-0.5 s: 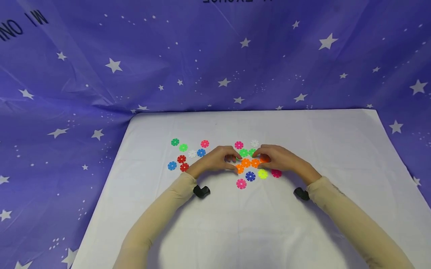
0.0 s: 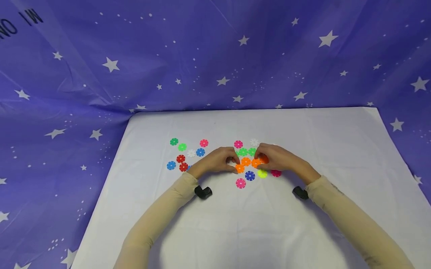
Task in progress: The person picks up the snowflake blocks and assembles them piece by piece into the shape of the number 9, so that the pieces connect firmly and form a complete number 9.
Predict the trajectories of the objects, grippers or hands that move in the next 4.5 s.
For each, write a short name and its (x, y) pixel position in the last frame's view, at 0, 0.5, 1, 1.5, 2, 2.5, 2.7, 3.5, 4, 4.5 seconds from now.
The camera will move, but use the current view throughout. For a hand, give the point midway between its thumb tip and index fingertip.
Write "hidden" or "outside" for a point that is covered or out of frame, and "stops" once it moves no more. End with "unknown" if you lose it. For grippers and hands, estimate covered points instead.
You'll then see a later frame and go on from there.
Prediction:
orange snowflake block: (240, 168) (241, 169) (240, 169) (239, 154) (239, 151) (241, 151) (240, 151) (243, 150) (237, 145) (237, 144)
orange snowflake block: (256, 162) (258, 158) (257, 154) (251, 151) (250, 151) (249, 151) (249, 150) (251, 149) (245, 144) (246, 145)
left hand: (237, 170) (242, 171) (239, 171) (239, 157) (240, 154) (242, 153) (242, 153) (246, 151) (240, 146) (241, 145)
right hand: (255, 164) (258, 159) (256, 154) (251, 152) (248, 153) (249, 152) (248, 153) (250, 151) (260, 149) (265, 162)

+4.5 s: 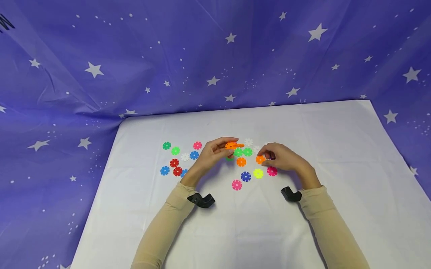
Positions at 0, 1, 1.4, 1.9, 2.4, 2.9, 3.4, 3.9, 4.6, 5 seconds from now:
orange snowflake block: (231, 146) (229, 150) (230, 151) (230, 152) hidden hidden hidden hidden (225, 153) (226, 155)
orange snowflake block: (240, 146) (237, 148) (239, 150) (239, 151) (239, 154) hidden hidden hidden (232, 151) (233, 153)
orange snowflake block: (261, 159) (251, 150) (249, 149) (248, 151) (247, 153) (248, 152) (247, 153) (248, 152) (240, 148) (241, 150)
left hand: (235, 146) (233, 150) (235, 151) (236, 154) (236, 156) (236, 154) (236, 155) (239, 156) (235, 149) (239, 150)
right hand: (260, 162) (250, 150) (248, 150) (247, 151) (245, 153) (245, 152) (244, 153) (245, 150) (269, 152) (271, 157)

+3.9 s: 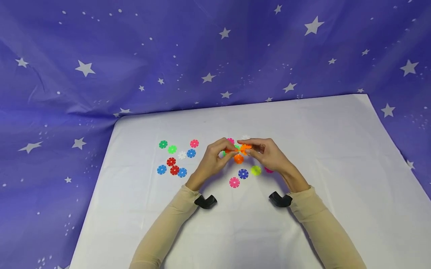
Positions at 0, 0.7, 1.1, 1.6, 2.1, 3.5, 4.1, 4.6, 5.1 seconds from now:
orange snowflake block: (245, 149) (236, 146) (237, 148) stops
purple snowflake block: hidden (268, 152) (268, 152) (268, 153) (268, 153) (269, 150) (250, 150) (246, 150) (245, 151)
right hand: (242, 148) (266, 149) (268, 154) (269, 154) (268, 152) (268, 152) (249, 152) stops

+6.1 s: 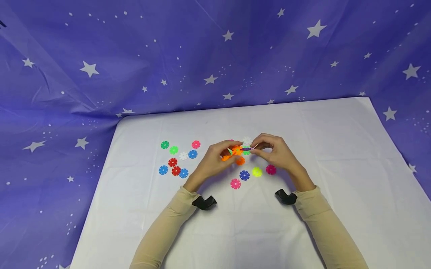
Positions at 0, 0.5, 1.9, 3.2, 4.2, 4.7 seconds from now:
orange snowflake block: (226, 158) (221, 156) (221, 155) (222, 157) (218, 166) (222, 170)
orange snowflake block: (231, 155) (227, 154) (226, 152) hidden hidden (222, 161)
orange snowflake block: (237, 150) (234, 150) (230, 150) (229, 150) (222, 149) (223, 150)
purple snowflake block: (246, 149) (242, 147) (239, 147) (239, 149) (231, 149) (231, 148)
white snowflake block: (267, 143) (267, 143) (257, 146) (248, 150) (240, 148) (238, 145)
left hand: (240, 151) (237, 152) (235, 151) (236, 152) (230, 149) (232, 146)
right hand: (252, 151) (267, 145) (257, 146) (249, 149) (245, 150) (240, 164)

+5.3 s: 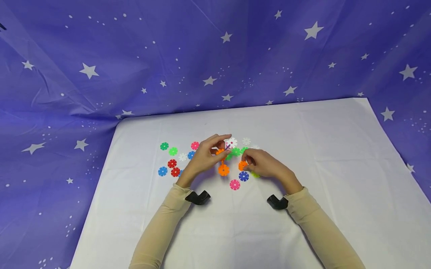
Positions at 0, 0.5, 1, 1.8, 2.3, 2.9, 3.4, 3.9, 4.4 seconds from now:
orange snowflake block: (224, 170) (224, 173) (224, 176) (223, 175) (222, 175) (220, 174) (222, 174) (213, 168) (212, 168)
orange snowflake block: (222, 161) (222, 164) (224, 168) (223, 168) (222, 168) hidden hidden (212, 160) (210, 160)
orange snowflake block: (220, 153) (221, 155) (223, 157) (222, 157) (222, 156) (220, 155) (222, 155) (210, 150) (208, 150)
orange snowflake block: (243, 165) (250, 149) (247, 149) (245, 149) (244, 149) (243, 149) (242, 150) (227, 139) (224, 138)
purple snowflake block: (227, 147) (227, 150) (229, 153) (229, 152) (229, 152) (228, 151) (228, 152) (215, 145) (212, 146)
white snowflake block: (232, 143) (232, 145) (236, 149) (236, 149) (235, 148) (234, 148) (235, 149) (220, 139) (217, 140)
left hand: (230, 145) (230, 148) (235, 150) (235, 150) (236, 150) (235, 150) (236, 150) (223, 140) (220, 141)
right hand: (243, 166) (251, 152) (248, 150) (247, 151) (245, 152) (245, 151) (244, 152) (244, 148) (229, 153)

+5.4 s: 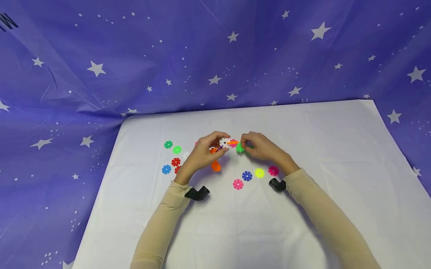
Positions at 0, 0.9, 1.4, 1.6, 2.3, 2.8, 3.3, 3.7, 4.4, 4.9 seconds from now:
orange snowflake block: (216, 167) (218, 169) (216, 168) (217, 166) (215, 165) (221, 161) stops
light green snowflake block: (240, 149) (246, 165) (242, 164) (243, 165) (247, 150) (246, 148) (245, 147) stops
left hand: (228, 144) (231, 145) (230, 145) (230, 144) (233, 146) stops
right hand: (244, 149) (249, 163) (242, 166) (243, 166) (249, 151) (248, 149) (246, 148) (245, 148) (243, 148) (240, 146)

